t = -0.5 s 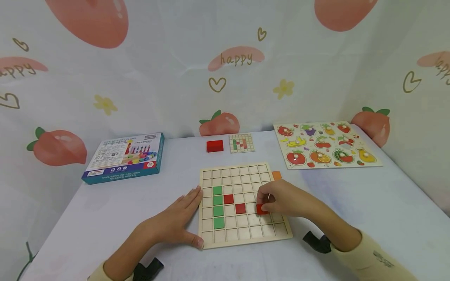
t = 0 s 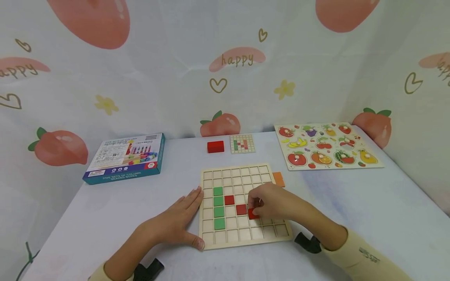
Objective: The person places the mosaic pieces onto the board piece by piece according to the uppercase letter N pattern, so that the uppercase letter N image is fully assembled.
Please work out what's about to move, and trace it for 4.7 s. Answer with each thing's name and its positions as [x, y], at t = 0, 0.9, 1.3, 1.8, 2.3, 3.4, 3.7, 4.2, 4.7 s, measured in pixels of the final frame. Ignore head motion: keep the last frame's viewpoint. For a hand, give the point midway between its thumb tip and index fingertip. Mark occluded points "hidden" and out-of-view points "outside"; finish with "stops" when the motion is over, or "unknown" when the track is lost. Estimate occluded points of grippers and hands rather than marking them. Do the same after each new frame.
orange square tile: hidden hidden [287, 201] [286, 200] [286, 200] [280, 197] [271, 198] [258, 203] [252, 208]
right hand: [251, 214] [256, 212] [279, 197] [287, 204] [286, 205] [280, 195] [272, 196] [259, 201] [254, 206]

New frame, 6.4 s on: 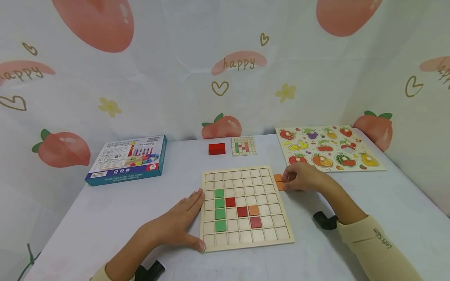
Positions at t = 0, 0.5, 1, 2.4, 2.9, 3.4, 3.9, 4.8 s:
orange square tile: [281, 186] [282, 187] [282, 186] [253, 198] stops
right hand: [283, 187] [282, 187] [282, 184] [252, 197] [257, 191] [276, 174] [279, 180] [271, 176]

